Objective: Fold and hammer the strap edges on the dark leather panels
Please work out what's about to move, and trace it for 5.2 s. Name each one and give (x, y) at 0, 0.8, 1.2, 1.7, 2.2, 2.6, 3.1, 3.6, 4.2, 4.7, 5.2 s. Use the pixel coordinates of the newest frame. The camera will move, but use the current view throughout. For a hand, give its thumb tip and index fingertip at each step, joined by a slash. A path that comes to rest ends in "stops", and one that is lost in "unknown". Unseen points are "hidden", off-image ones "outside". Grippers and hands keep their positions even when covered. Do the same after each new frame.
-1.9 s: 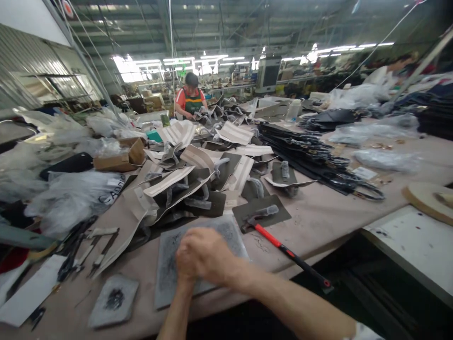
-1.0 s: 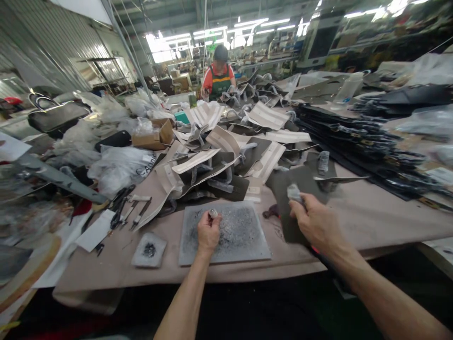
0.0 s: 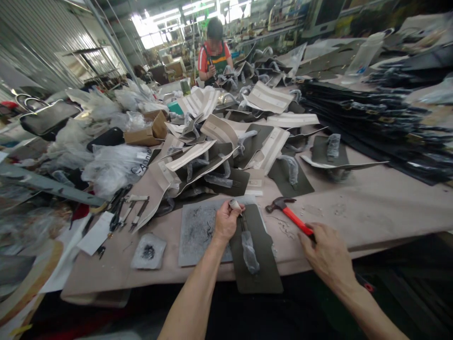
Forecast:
red and black claw hammer: (311, 234) (309, 214) (308, 185) (295, 218) (311, 232) (311, 232) (311, 232) (311, 232) (310, 229) (298, 203) (353, 180)
metal punch tool: (234, 206) (242, 210) (243, 211) (243, 212) (238, 206) (208, 193) (237, 208) (238, 208) (241, 213) (243, 214) (244, 215)
left hand: (241, 207)/(240, 205) (243, 214)/(247, 211) (244, 214)/(249, 213) (244, 215)/(249, 212) (245, 210)/(243, 208) (219, 195)/(214, 192) (243, 209)/(241, 206) (244, 210)/(243, 209) (244, 218)/(247, 215) (245, 218)/(250, 217) (245, 219)/(250, 218)
right hand: (302, 233)/(304, 228) (301, 219)/(304, 231) (300, 195)/(312, 207) (289, 217)/(296, 227) (259, 264)/(247, 261) (254, 228)/(255, 223) (242, 231)/(244, 223) (246, 238)/(245, 228) (292, 224)/(294, 218) (291, 211)/(294, 223) (300, 207)/(299, 219)

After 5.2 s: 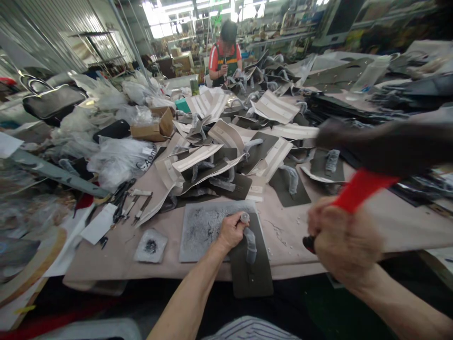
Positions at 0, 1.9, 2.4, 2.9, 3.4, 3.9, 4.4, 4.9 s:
red and black claw hammer: (347, 200) (252, 244) (252, 244) (252, 244) (252, 244) (305, 228) (297, 243) (283, 201)
metal punch tool: (244, 219) (217, 222) (211, 220) (205, 217) (231, 200) (235, 203) (239, 204) (240, 209)
dark leather panel with wrapped handle: (156, 199) (156, 199) (150, 204) (192, 221) (245, 242) stops
left hand: (245, 223)/(249, 223) (222, 226)/(221, 222) unknown
right hand: (299, 219)/(297, 229) (117, 275)/(103, 268) (150, 206)/(154, 207) unknown

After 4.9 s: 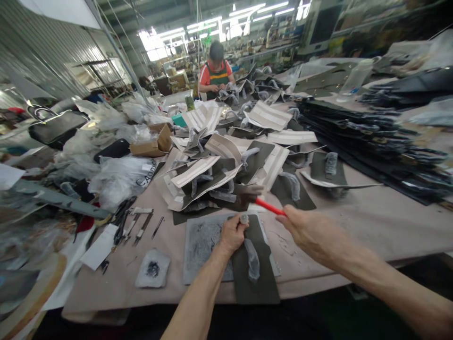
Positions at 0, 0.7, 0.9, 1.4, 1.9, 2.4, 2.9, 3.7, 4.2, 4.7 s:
red and black claw hammer: (283, 215) (302, 235) (311, 243) (311, 243) (311, 243) (311, 243) (311, 243) (306, 245) (303, 221) (335, 214)
metal punch tool: (243, 221) (246, 219) (242, 219) (223, 189) (230, 219) (235, 225) (233, 228) (239, 231) (241, 232) (241, 234)
dark leather panel with wrapped handle: (254, 260) (254, 260) (251, 230) (257, 239) (253, 269) (251, 267) (249, 261) (253, 270) stops
left hand: (244, 223)/(248, 222) (245, 223)/(249, 219) (248, 222)/(247, 217) (225, 203)/(220, 200) (238, 222)/(235, 220) (241, 228)/(240, 227) (240, 231)/(239, 228) (241, 235)/(245, 233) (243, 237)/(246, 237) (242, 239)/(246, 237)
right hand: (280, 214)/(292, 224) (293, 234)/(294, 236) (274, 242)/(263, 230) (254, 246)/(255, 242) (243, 256)/(247, 241) (251, 268)/(246, 244) (246, 265)/(244, 250) (297, 250)/(299, 240) (297, 236)/(302, 247) (308, 242)/(307, 250)

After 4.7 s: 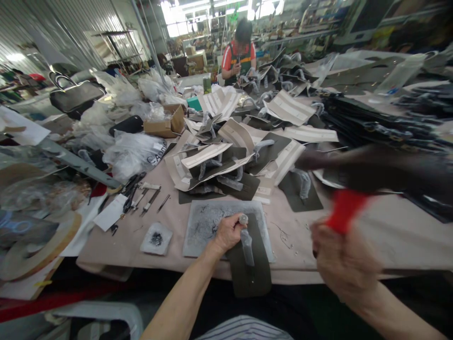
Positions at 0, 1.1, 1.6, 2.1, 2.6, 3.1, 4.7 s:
red and black claw hammer: (345, 210) (309, 246) (309, 246) (309, 246) (309, 246) (309, 246) hidden
metal punch tool: (243, 220) (222, 210) (224, 210) (227, 209) (217, 209) (241, 208) (248, 214)
dark leather panel with wrapped handle: (301, 188) (301, 188) (301, 188) (307, 182) (251, 247) (250, 249) (254, 251)
left hand: (243, 224)/(247, 223) (229, 212)/(228, 212) unknown

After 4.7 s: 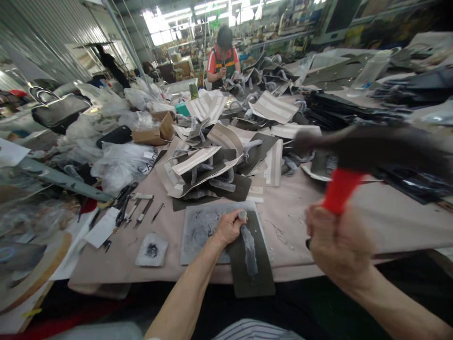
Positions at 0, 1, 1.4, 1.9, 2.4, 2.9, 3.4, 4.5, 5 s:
metal punch tool: (242, 216) (225, 205) (228, 206) (237, 204) (236, 205) (230, 204) (235, 210) (393, 214) (423, 215)
dark leather panel with wrapped handle: (251, 253) (244, 255) (251, 245) (253, 246) (253, 246) (250, 245) (250, 250) (426, 220) outside
left hand: (243, 221)/(247, 220) (233, 205)/(230, 206) (237, 208)/(234, 207) (243, 207)/(241, 206) (243, 206)/(241, 206) (236, 204)/(234, 204) (243, 210)/(238, 206) (406, 223)/(401, 219) (443, 223)/(435, 221)

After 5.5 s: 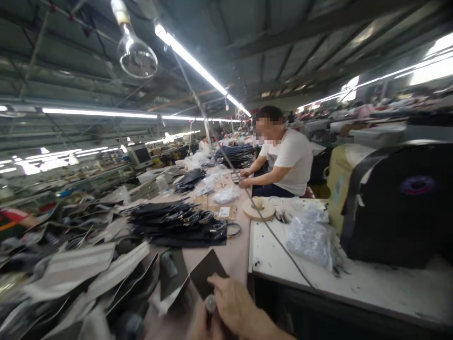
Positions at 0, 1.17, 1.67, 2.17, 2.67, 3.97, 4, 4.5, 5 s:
dark leather panel with wrapped handle: (211, 281) hidden hidden outside hidden hidden hidden hidden hidden

